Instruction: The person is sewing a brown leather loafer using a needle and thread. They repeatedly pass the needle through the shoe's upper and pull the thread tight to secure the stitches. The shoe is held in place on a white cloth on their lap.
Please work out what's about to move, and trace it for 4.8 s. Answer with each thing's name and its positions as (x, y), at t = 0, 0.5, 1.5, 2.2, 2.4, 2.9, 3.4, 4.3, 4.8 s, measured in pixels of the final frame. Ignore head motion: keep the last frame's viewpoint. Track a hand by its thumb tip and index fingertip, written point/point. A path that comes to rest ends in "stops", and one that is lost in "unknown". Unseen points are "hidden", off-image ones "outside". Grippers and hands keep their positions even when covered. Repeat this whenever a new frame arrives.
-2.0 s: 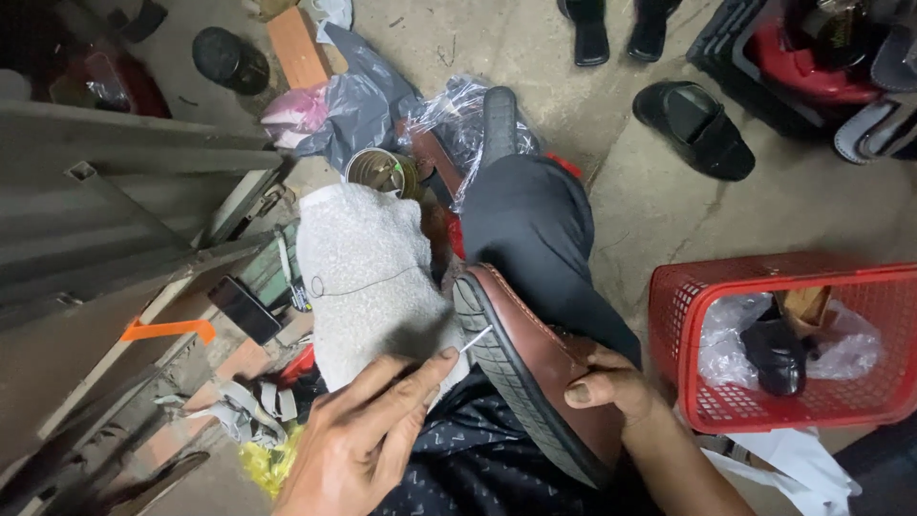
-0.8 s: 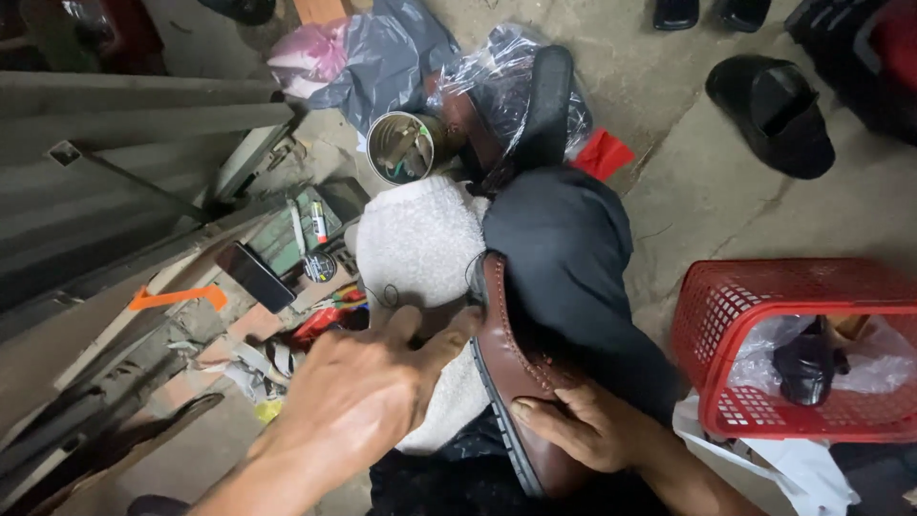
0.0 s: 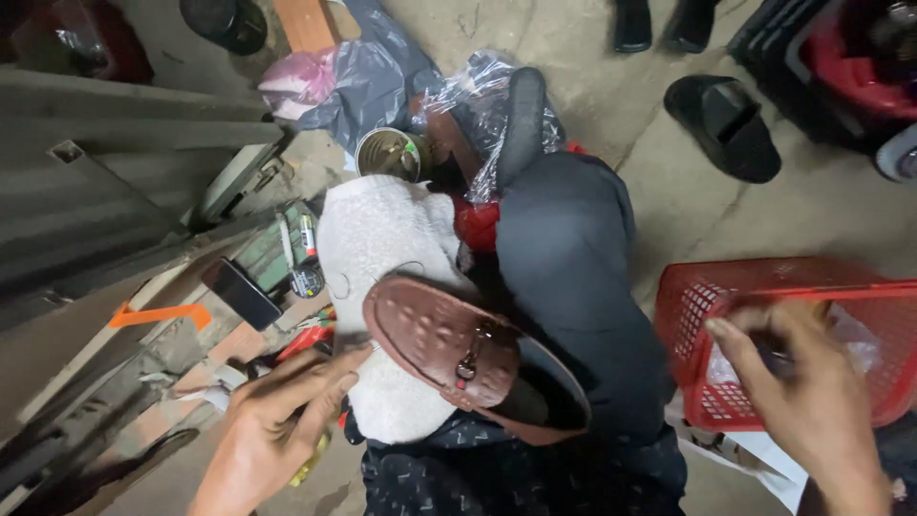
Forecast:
brown leather loafer: (473, 358) (471, 363) (457, 366) (460, 357) (464, 350) (492, 345) (502, 335) stops
stitching awl needle: (361, 348) (361, 366) (363, 363) (368, 351) (373, 348) (380, 336) (387, 324) (376, 343) (388, 339)
left hand: (345, 383)/(368, 350) (345, 404)/(365, 371) (349, 388)/(373, 358) (339, 373)/(382, 355) (355, 368)/(390, 355) (357, 372)/(384, 355) (414, 334)/(365, 341) (403, 335)/(401, 324) (415, 327)/(411, 326)
right hand: (723, 332)/(738, 349) (550, 356)/(542, 339) (448, 364)/(432, 373) (460, 339)/(450, 360) (464, 332)/(457, 356) (513, 364)/(503, 373) (516, 350)/(502, 361) (494, 361)/(463, 319) (505, 358)/(479, 318)

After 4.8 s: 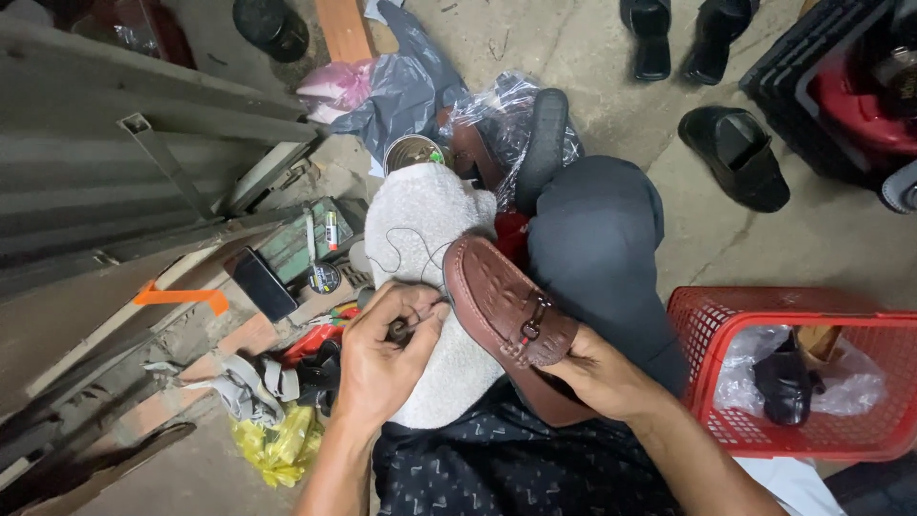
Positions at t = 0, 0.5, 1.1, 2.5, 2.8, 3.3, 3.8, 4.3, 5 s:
brown leather loafer: (519, 328) (530, 346) (538, 359) (545, 359) (542, 359) (547, 350) (528, 366) (516, 396) (531, 357)
stitching awl needle: (415, 320) (414, 317) (401, 317) (406, 294) (457, 290) (216, 391) hidden hidden hidden
dark sewing thread: (413, 252) (427, 257) (437, 261) (449, 254) (427, 248) (440, 283) (444, 285) (454, 296) (440, 280)
left hand: (441, 310)/(438, 309) (432, 307)/(436, 310) (436, 298)/(430, 311) (456, 275)/(465, 261) (479, 282)/(484, 283) (311, 366)/(290, 392) (352, 405)/(350, 372) (403, 427)/(385, 467) (315, 358)/(318, 348)
right hand: (523, 349)/(498, 313) (550, 354)/(531, 334) (562, 370)/(541, 342) (507, 303)/(506, 250) (490, 316)/(495, 241) (486, 312)/(478, 261) (473, 316)/(475, 262) (469, 328)/(465, 277) (589, 387)/(593, 346)

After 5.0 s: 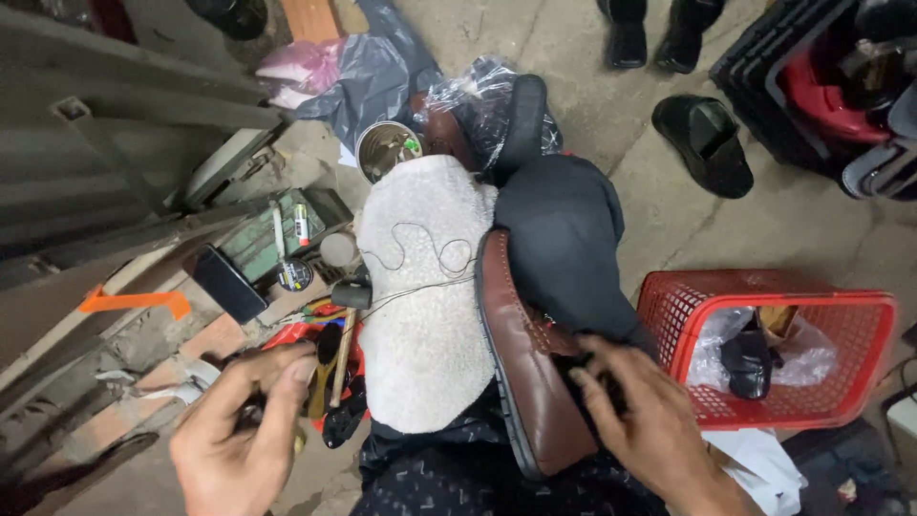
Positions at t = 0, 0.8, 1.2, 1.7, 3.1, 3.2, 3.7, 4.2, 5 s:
brown leather loafer: (530, 355) (539, 339) (538, 351) (543, 357) (532, 352) (533, 347) (532, 341) (535, 348) (594, 381)
stitching awl needle: hidden (453, 357) (473, 326) (455, 307) (453, 308) (453, 304) (456, 307) (450, 330) (498, 363)
dark sewing thread: (427, 275) (446, 245) (442, 253) (436, 245) (463, 272) (464, 268) (471, 271) hidden hidden
left hand: (300, 367)/(303, 354) (447, 318)/(453, 292) (439, 295)/(447, 268) (468, 292)/(465, 287) (449, 288)/(456, 277) (446, 293)/(460, 277) (449, 291)/(464, 277) (463, 326)/(469, 291) (458, 411)/(478, 365)
right hand: (583, 381)/(585, 340) (660, 371)/(656, 345) (585, 367)/(592, 380) (590, 372)/(605, 394) (586, 386)/(572, 361) (588, 387)/(574, 367) (598, 393)/(578, 376) (525, 374)/(547, 370) (600, 400)/(560, 369)

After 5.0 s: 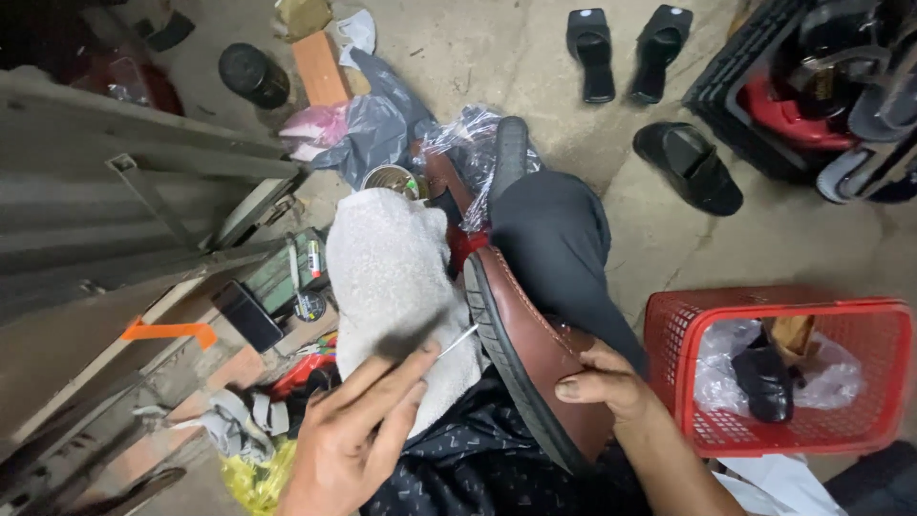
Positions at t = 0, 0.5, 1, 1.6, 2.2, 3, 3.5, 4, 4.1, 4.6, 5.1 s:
brown leather loafer: (539, 358) (532, 354) (502, 349) (508, 336) (512, 342) (477, 352) (477, 355) (486, 354) (488, 356) (504, 348) (502, 345)
stitching awl needle: (451, 345) (453, 337) (424, 306) (447, 286) (424, 298) (388, 317) (394, 318) (400, 323) (402, 322) (420, 302) (428, 293)
dark sewing thread: hidden (363, 313) hidden hidden hidden (376, 311) (366, 316) (370, 320) (370, 320) (387, 296) (398, 308)
left hand: (417, 390)/(432, 346) (410, 379)/(442, 342) (383, 347)/(415, 316) (387, 331)/(450, 288) (397, 335)/(438, 321) (382, 337)/(389, 322) (376, 353)/(390, 326) (384, 357)/(399, 329) (384, 357)/(401, 329) (397, 331)/(420, 309) (397, 309)/(418, 304)
right hand: (564, 389)/(528, 363) (549, 392)/(533, 381) (497, 375)/(475, 362) (501, 362)/(477, 348) (501, 357)/(502, 368) (669, 346)/(667, 361) (561, 387)/(555, 367) (524, 388)/(504, 377) (512, 379)/(502, 380) (495, 347)/(488, 336) (486, 333)/(479, 309)

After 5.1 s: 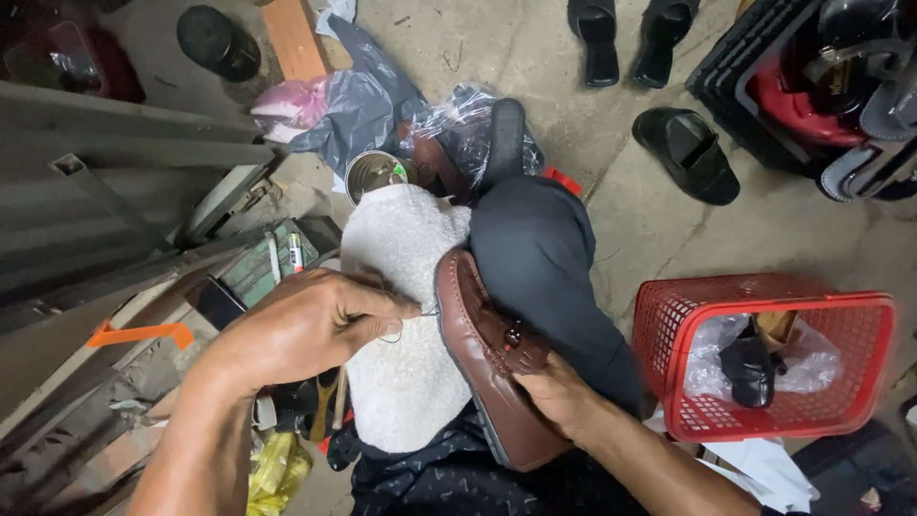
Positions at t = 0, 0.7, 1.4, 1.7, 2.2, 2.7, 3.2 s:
brown leather loafer: (502, 358) (501, 359) (485, 358) (498, 353) (493, 355) (485, 378) (495, 374)
stitching awl needle: (426, 314) (433, 314) (403, 311) (389, 304) (353, 344) (301, 341) (362, 308)
dark sewing thread: (394, 333) hidden hidden hidden (406, 300) (394, 305) (423, 299)
left hand: (393, 333)/(415, 324) (418, 334)/(436, 316) (418, 321)/(387, 318) (418, 317)/(359, 317) (380, 355)/(344, 309) (349, 317)/(354, 300) (407, 302)/(414, 308)
right hand: (486, 349)/(476, 318) (494, 351)/(479, 323) (479, 350)/(458, 319) (482, 336)/(457, 313) (554, 400)/(525, 388) (504, 407)/(502, 349) (444, 367)/(459, 284)

